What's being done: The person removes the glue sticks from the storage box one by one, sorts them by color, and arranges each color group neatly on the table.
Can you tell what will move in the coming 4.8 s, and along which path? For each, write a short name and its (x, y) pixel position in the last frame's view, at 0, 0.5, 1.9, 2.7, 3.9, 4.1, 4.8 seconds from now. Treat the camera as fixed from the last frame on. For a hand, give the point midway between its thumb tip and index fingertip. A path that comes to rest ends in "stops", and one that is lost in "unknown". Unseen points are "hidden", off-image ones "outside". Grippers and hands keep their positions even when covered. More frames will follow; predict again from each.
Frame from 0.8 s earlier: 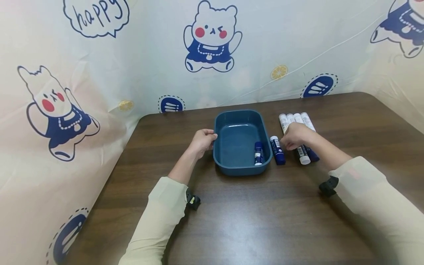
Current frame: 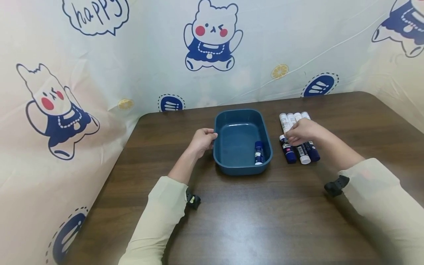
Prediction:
blue glue stick with white base: (259, 152) (259, 152) (259, 152) (254, 158) (240, 153) (239, 151) (242, 143)
right hand: (279, 137) (283, 131) (248, 143) (243, 151) (233, 150) (232, 148) (235, 137)

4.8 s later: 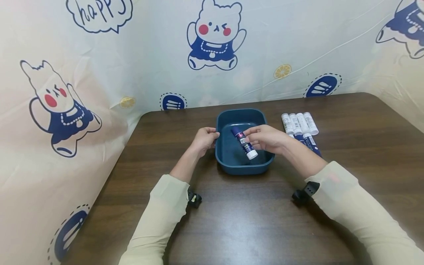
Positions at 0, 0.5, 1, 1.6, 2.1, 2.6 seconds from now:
blue glue stick with white base: (244, 143) (256, 133) (276, 125) (299, 124) (316, 128) (326, 136)
right hand: (238, 137) (249, 129) (269, 121) (294, 120) (311, 124) (322, 129)

